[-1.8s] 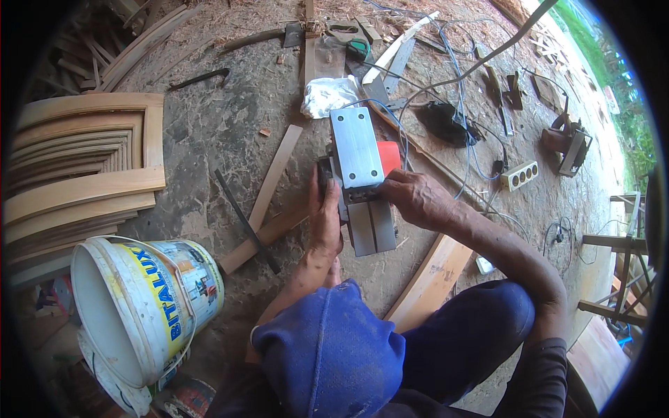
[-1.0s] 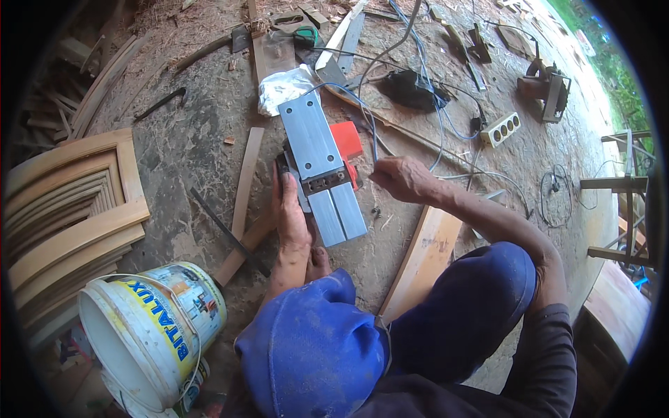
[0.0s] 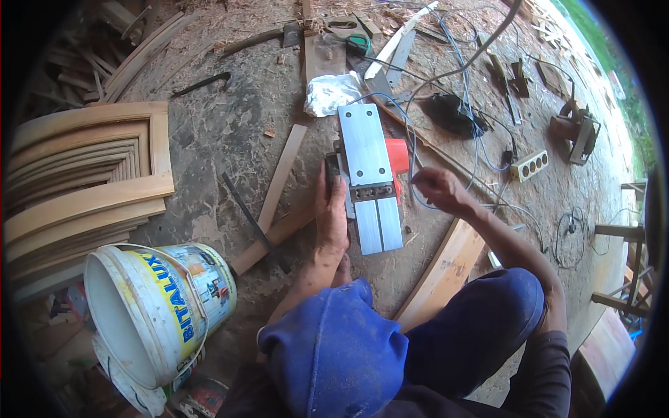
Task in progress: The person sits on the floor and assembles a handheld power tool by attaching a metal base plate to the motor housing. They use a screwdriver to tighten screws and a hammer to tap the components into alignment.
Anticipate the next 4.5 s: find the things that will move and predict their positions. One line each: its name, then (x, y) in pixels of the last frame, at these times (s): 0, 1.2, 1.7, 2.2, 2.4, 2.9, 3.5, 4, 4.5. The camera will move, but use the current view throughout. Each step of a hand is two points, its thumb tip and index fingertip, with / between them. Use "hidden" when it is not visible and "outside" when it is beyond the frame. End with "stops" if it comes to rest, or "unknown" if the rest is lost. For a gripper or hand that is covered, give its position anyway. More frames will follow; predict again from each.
electric planer with silver base and red housing: (370, 180) (370, 169) (371, 167) (372, 167) (372, 166) (370, 165) (377, 166) (371, 179) (369, 175)
right hand: (417, 190)/(413, 186) (380, 195)/(370, 190) (375, 195)/(374, 188) (377, 196)/(372, 191) (377, 194)/(373, 189) (375, 194)/(373, 187) (368, 197)/(374, 185) (417, 228)/(416, 224) (416, 176)/(411, 172)

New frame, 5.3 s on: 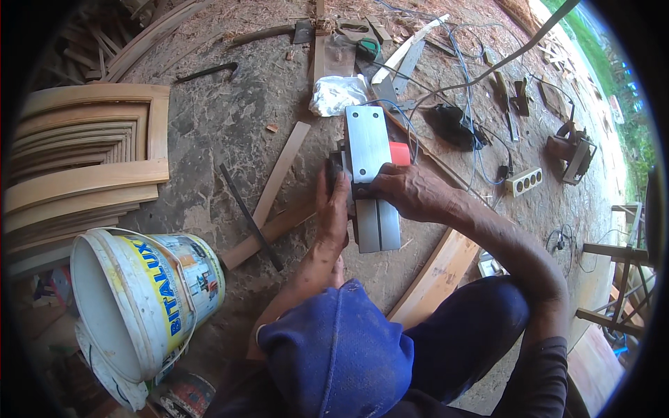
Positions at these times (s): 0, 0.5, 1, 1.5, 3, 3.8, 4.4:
electric planer with silver base and red housing: (371, 173) (370, 173) (369, 175) (368, 177) (363, 174) (369, 176) (356, 186)
metal T-handle socket wrench: hidden hidden hidden hidden (560, 217) (448, 122) (388, 128)
left hand: (342, 172)/(335, 159) (341, 172)/(333, 159) (339, 173)/(333, 159) (334, 169)/(349, 159) (338, 160)/(361, 153) (337, 164)/(353, 153) (326, 166)/(338, 157)
right hand: (381, 194)/(377, 189) (387, 195)/(372, 187) (379, 193)/(383, 183) (419, 172)/(425, 166) (559, 217)/(562, 209) (414, 152)/(422, 141) (369, 157)/(397, 147)

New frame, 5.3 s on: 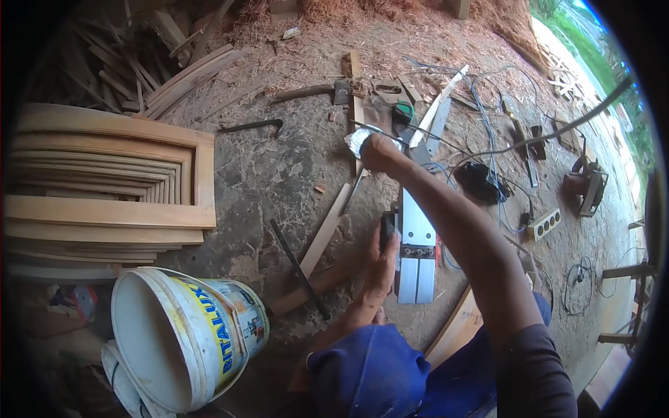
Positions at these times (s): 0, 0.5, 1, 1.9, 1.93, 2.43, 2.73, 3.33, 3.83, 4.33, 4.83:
electric planer with silver base and red housing: (417, 242) (424, 208) (407, 242) (412, 247) (412, 248) (407, 246) (409, 247) (410, 248) (408, 247) (410, 246) (413, 251)
metal T-handle socket wrench: (370, 153) (370, 157) (430, 157) (466, 197) (465, 197) (473, 203) (474, 201) (472, 202) (471, 204) (477, 202) (483, 207)
crumpled white cloth: (358, 141) (374, 145) stops
left hand: (401, 234)/(396, 217) (403, 236)/(394, 216) (382, 232)/(390, 220) stops
right hand: (371, 154)/(372, 153) (359, 163)/(368, 161) (428, 186)/(425, 178) (439, 244)/(444, 231) (439, 244)/(444, 231) (445, 254)/(445, 238) (447, 246)/(447, 239) (447, 248)/(443, 241) (439, 258)/(440, 244) (445, 250)/(445, 235) (437, 250)/(430, 237)

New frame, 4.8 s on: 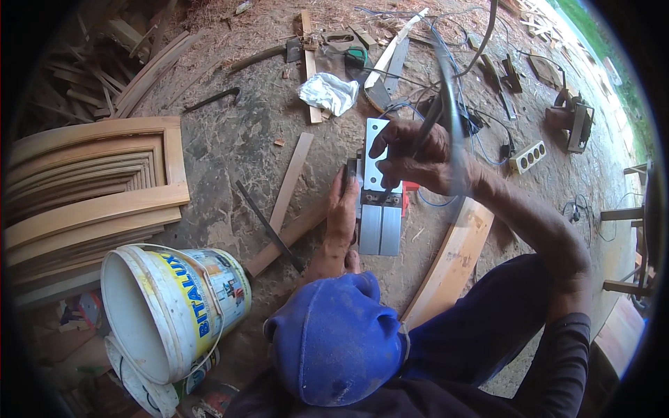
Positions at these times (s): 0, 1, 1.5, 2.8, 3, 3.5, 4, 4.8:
metal T-handle socket wrench: (431, 118) (410, 118) (437, 135) (412, 116) (398, 106) (400, 112) (407, 112) (412, 111)
right hand: (384, 169)/(375, 157) (384, 161)/(393, 148) (388, 166)/(377, 154) (387, 166)/(379, 152) (369, 157)/(384, 145) (360, 160)/(363, 156) (358, 161)/(384, 149) (387, 150)/(388, 149)

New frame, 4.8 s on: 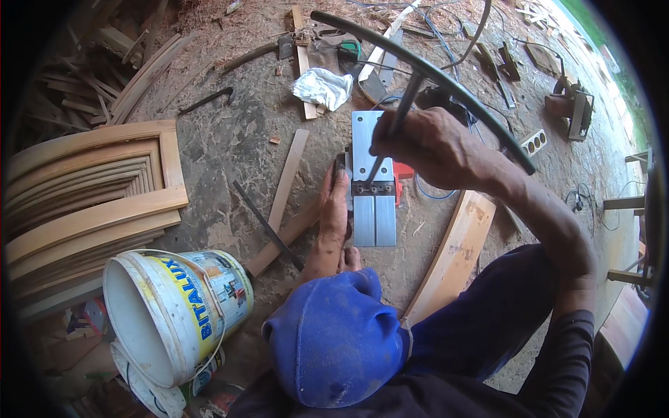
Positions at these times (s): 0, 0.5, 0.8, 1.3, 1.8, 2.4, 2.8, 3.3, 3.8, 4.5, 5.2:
metal T-handle socket wrench: (406, 102) (436, 100) (429, 104) (411, 99) (442, 114) (443, 107) (419, 100) (424, 99) (433, 103) (418, 108) (407, 104)
right hand: (381, 145)/(382, 144) (410, 142)/(410, 140) (405, 146)/(403, 144) (369, 149)/(383, 140) (410, 160)/(394, 140) (384, 148)/(395, 135) (397, 140)/(404, 133) (416, 102)/(385, 87) (443, 48)/(387, 31) (441, 40)/(376, 24) (422, 44)/(374, 25)

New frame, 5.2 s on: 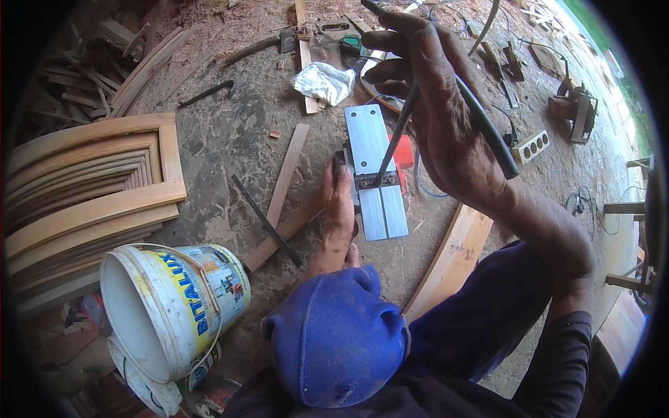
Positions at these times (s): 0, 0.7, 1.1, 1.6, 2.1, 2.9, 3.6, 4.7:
metal T-handle socket wrench: (412, 99) (403, 98) (400, 98) (397, 107) (387, 112) hidden hidden hidden
thin dark metal bar tool: hidden hidden hidden hidden hidden (398, 116) (378, 132) (389, 131)
left hand: (343, 166)/(344, 154) (346, 168)/(348, 156) (348, 168)/(336, 155) (348, 167)/(338, 157) (350, 168)/(341, 155) (346, 181)/(340, 156) stops
right hand: (430, 37)/(380, 18) (422, 26)/(360, 23) (425, 45)/(364, 28) (403, 42)/(373, 28) (389, 60)/(358, 34) (391, 115)/(401, 127) (371, 133)/(391, 147) (382, 130)/(399, 141)

